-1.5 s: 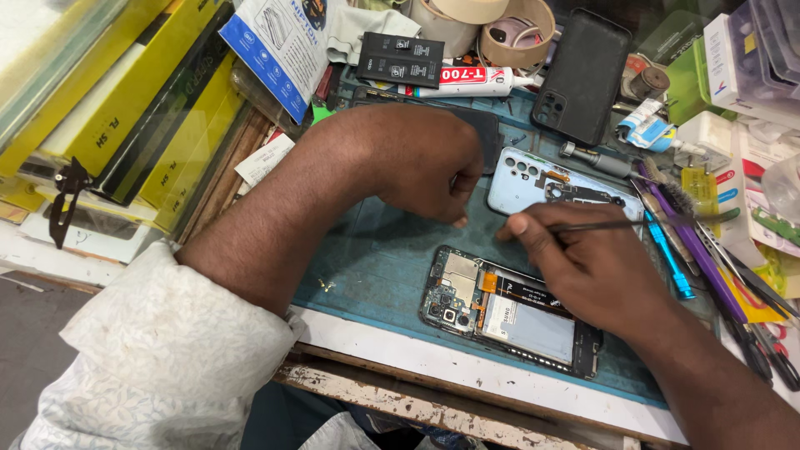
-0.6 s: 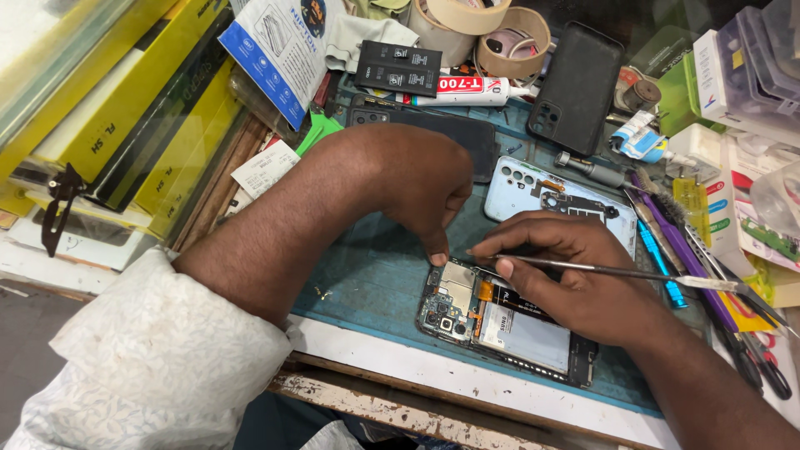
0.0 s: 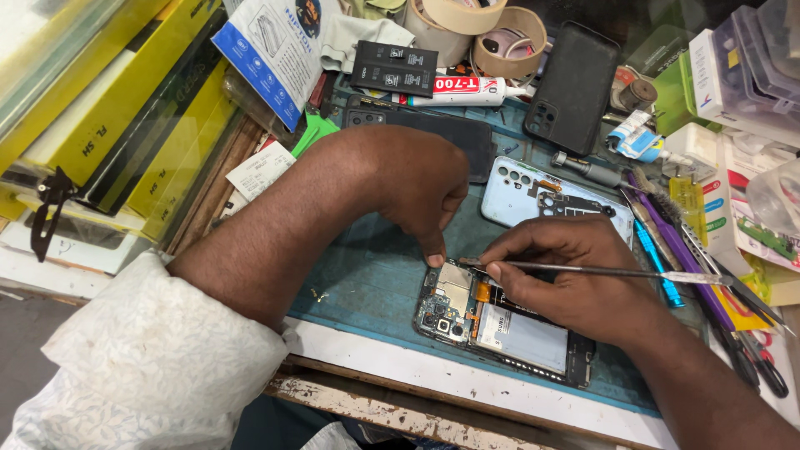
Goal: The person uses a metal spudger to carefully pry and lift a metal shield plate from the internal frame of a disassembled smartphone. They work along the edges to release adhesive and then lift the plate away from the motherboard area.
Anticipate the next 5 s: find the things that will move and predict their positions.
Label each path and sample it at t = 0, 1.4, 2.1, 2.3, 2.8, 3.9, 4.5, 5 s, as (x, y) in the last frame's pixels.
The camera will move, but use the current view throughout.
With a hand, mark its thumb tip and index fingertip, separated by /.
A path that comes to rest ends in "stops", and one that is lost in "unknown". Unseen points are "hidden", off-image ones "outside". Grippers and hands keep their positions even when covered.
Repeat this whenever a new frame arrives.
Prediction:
metal spudger: (588, 270) (579, 271) (578, 272) (578, 272) (577, 274) (583, 278) (576, 281) (575, 281)

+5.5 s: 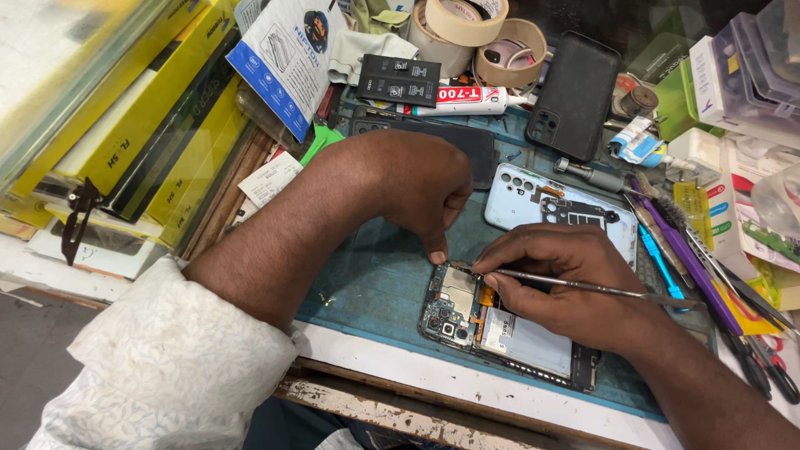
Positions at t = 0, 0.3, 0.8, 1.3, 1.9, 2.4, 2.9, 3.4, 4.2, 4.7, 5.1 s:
metal spudger: (575, 285) (574, 286) (559, 290) stops

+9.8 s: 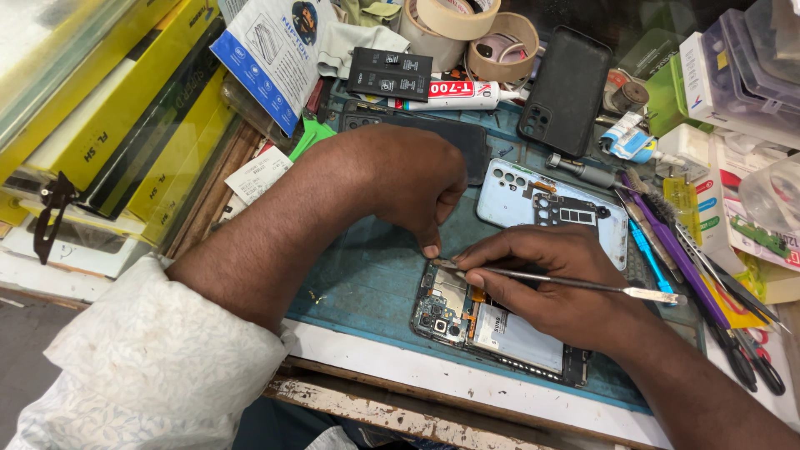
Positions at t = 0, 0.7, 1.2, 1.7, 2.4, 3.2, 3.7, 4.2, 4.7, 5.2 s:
metal spudger: (554, 280) (557, 282) (560, 282) (579, 298) (548, 337) (548, 337) (547, 335) stops
left hand: (425, 261)/(423, 218) (425, 262)/(423, 219) (427, 261)/(425, 220) (428, 266)/(419, 222) (417, 278)/(418, 227) stops
right hand: (475, 280)/(465, 266) (475, 282)/(466, 268) (477, 284)/(468, 270) (487, 290)/(482, 274) (469, 336)/(459, 319) stops

